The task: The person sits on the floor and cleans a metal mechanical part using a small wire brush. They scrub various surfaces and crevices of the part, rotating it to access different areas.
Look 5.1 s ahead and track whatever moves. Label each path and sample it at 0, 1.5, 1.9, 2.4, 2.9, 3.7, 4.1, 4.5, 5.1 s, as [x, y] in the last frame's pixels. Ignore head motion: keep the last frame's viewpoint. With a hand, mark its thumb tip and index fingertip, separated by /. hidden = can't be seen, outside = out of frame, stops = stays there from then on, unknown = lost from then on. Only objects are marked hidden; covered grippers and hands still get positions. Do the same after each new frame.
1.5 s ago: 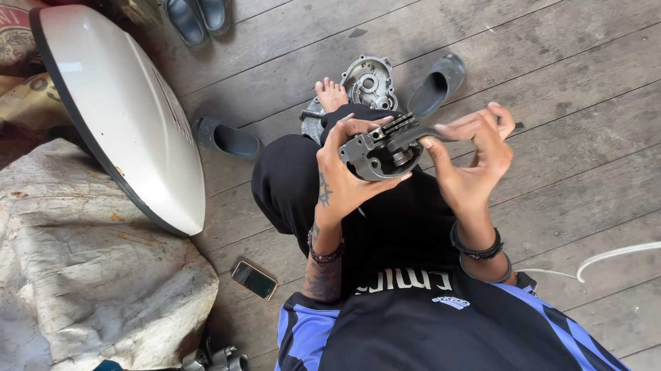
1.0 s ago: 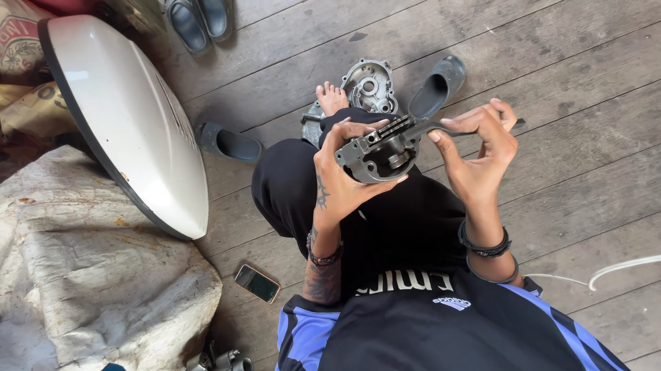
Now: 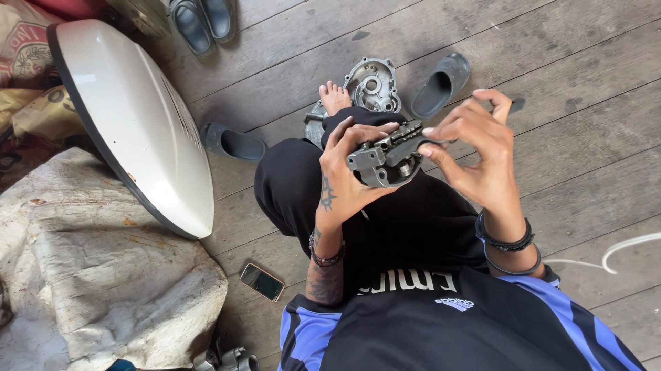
gray metal engine part with gear: [386, 156] [389, 158] [388, 159] [385, 160] [385, 158] [387, 155] [379, 150] [371, 153] [368, 163]
small black wire brush: [448, 134] [470, 143] [456, 142] [469, 135] [468, 138] [455, 171] [435, 166] [420, 165] [420, 168]
left hand: [412, 175]/[382, 140] [406, 175]/[381, 145] [411, 183]/[383, 147] [408, 183]/[379, 147] [407, 181]/[378, 144] [408, 175]/[382, 128] [406, 179]/[360, 118] [398, 186]/[349, 134] [401, 191]/[354, 152]
right hand: [413, 146]/[428, 143] [439, 150]/[458, 151] [427, 148]/[439, 143] [437, 141]/[449, 136] [441, 145]/[451, 140] [426, 176]/[433, 172] [393, 182]/[400, 151] [387, 159]/[387, 153] [384, 184]/[390, 165]

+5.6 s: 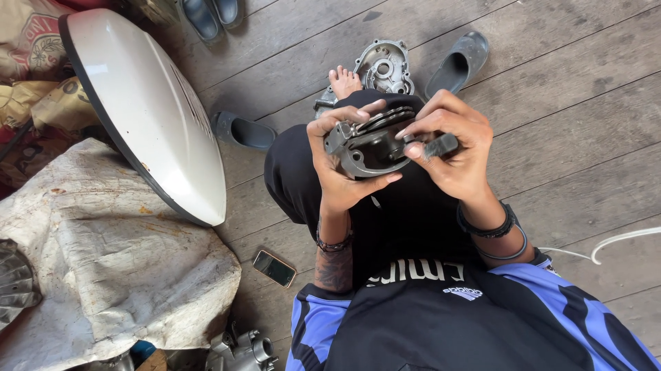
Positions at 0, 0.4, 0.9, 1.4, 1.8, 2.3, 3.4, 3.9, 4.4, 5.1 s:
gray metal engine part with gear: [372, 142] [377, 144] [386, 149] [383, 153] [382, 149] [381, 150] [383, 150] [385, 153] [381, 152] [393, 166]
small black wire brush: [444, 146] [451, 158] [465, 163] [475, 165] [477, 160] [459, 164] [470, 163] [479, 160] [515, 146] [482, 152]
left hand: [403, 175]/[342, 131] [405, 177]/[350, 130] [401, 186]/[374, 125] [408, 180]/[380, 130] [410, 175]/[373, 126] [402, 183]/[374, 129] [405, 179]/[376, 125] [409, 181]/[381, 130] [407, 179]/[373, 128] [403, 185]/[400, 158]
right hand: [403, 143]/[402, 136] [439, 165]/[437, 154] [419, 170]/[450, 162] [428, 170]/[458, 164] [432, 164]/[459, 157] [415, 172]/[433, 162] [428, 171]/[455, 162] [431, 167]/[458, 162] [493, 159]/[501, 133] [448, 158]/[464, 156]

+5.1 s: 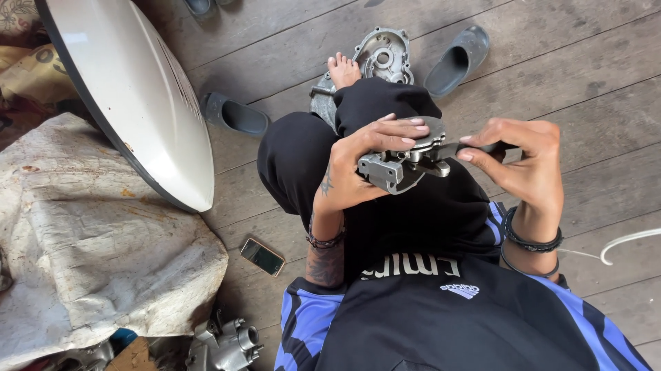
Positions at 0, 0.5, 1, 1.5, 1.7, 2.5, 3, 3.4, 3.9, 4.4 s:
small black wire brush: [490, 148] [495, 119] [497, 124] [483, 137] [503, 124] [494, 131] [495, 127] [497, 130] [494, 133] [493, 135]
right hand: [454, 153]/[470, 151] [460, 124]/[475, 123] [458, 128]/[474, 128] [447, 143]/[462, 146] [459, 129]/[475, 128] [457, 133]/[474, 135] [460, 128]/[474, 129] [459, 131]/[476, 133] [457, 133]/[473, 134] [458, 135]/[471, 135]

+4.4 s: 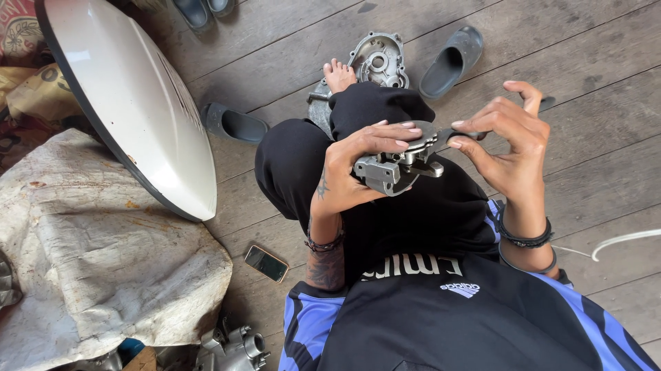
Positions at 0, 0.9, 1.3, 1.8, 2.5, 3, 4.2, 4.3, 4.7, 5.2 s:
gray metal engine part with gear: [397, 161] [391, 158] [392, 155] [378, 155] [376, 154] [375, 156] [369, 164] [367, 162] [369, 157] [375, 152]
small black wire brush: [481, 134] [473, 148] [476, 163] [442, 212] [435, 197] [430, 193] [424, 213] [427, 210] [411, 202] [408, 196]
left hand: [406, 186]/[405, 152] [410, 186]/[397, 141] [420, 183]/[402, 138] [406, 186]/[376, 132] [400, 184]/[371, 132] [402, 187]/[367, 140] [396, 199]/[353, 158] [395, 194]/[348, 157] [398, 194]/[352, 147] [407, 189]/[380, 129]
right hand: [447, 135]/[460, 135] [442, 149]/[449, 146] [448, 186]/[455, 150] [399, 197]/[420, 157] [409, 177]/[412, 158] [408, 170]/[408, 153] [390, 195]/[378, 172] [388, 192]/[372, 170] [384, 186]/[375, 167] [383, 178]/[365, 168]

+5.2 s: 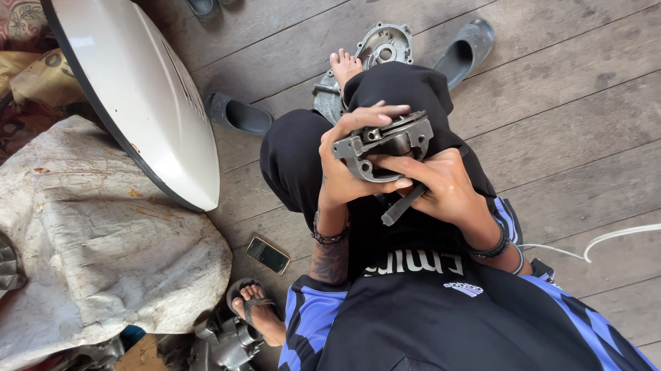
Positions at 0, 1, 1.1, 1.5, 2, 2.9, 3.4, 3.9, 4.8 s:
gray metal engine part with gear: [383, 147] [418, 128] [426, 117] [444, 112] [455, 112] [453, 110] stops
small black wire brush: [415, 193] [481, 169] [473, 169] [476, 172] [463, 180] [459, 177] [464, 178] [469, 171] [463, 165]
left hand: [415, 187]/[389, 124] [394, 151]/[408, 74] [400, 139]/[403, 39] [426, 88]/[451, 81] [437, 83]/[468, 75] [432, 83]/[458, 70] stops
right hand: [390, 174]/[372, 163] [485, 174]/[489, 162] [476, 177]/[476, 163] [471, 176]/[496, 139] [462, 175]/[463, 149] [457, 169]/[460, 142] [462, 170]/[465, 145] [466, 159]/[468, 134] [461, 151]/[466, 125]

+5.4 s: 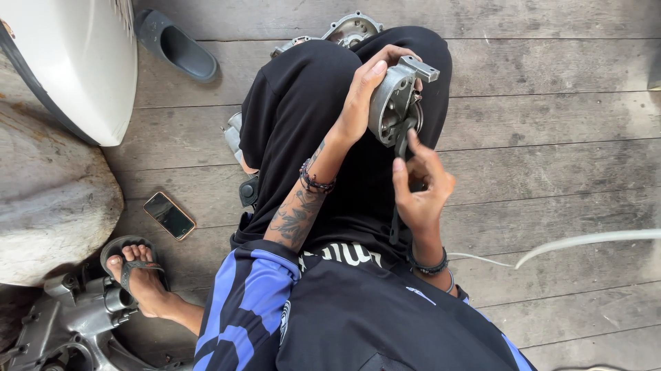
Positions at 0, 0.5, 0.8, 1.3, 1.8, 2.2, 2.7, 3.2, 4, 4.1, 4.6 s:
gray metal engine part with gear: [399, 100] [400, 101] [399, 100] [401, 101] [400, 101] [400, 100] [401, 100] [402, 100] [403, 104] [405, 106] [410, 109]
small black wire brush: [399, 168] [396, 176] [401, 162] [400, 162] [397, 169] [396, 167] [390, 171] [387, 168] [403, 163] [409, 164] [419, 162]
left hand: [386, 61]/[413, 63] [387, 64]/[414, 63] [386, 61]/[414, 63] [388, 62]/[415, 64] [385, 60]/[416, 64] [387, 61]/[413, 63] [386, 62]/[413, 63] [387, 63]/[415, 64] [395, 66]/[421, 68] [401, 73]/[425, 71] [410, 87]/[431, 83]

